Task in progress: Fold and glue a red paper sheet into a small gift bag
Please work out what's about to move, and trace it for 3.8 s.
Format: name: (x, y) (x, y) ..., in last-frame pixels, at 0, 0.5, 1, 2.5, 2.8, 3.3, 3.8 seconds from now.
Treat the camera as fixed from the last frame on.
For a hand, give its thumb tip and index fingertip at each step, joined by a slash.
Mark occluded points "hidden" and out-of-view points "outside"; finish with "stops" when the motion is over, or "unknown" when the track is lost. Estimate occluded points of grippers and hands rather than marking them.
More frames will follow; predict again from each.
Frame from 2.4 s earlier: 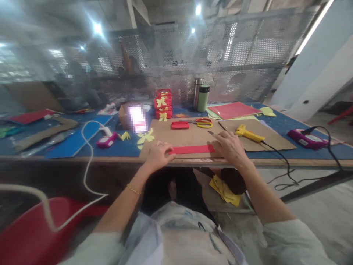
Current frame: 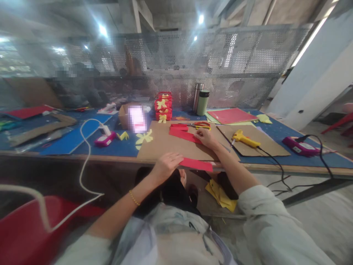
red paper strip: (188, 136) (187, 137) (187, 134) (186, 150) stops
red paper strip: (192, 163) (144, 149) (138, 151) (134, 148) stops
left hand: (179, 163)/(185, 161) (133, 146)/(138, 147) (137, 145)/(144, 136) (185, 150)/(182, 152) (186, 148)/(183, 152) stops
right hand: (194, 135)/(196, 137) (194, 135)/(193, 137) (196, 135)/(194, 138) (193, 149)/(193, 151) (193, 149)/(193, 150) (197, 148)/(198, 151) (199, 148)/(200, 150)

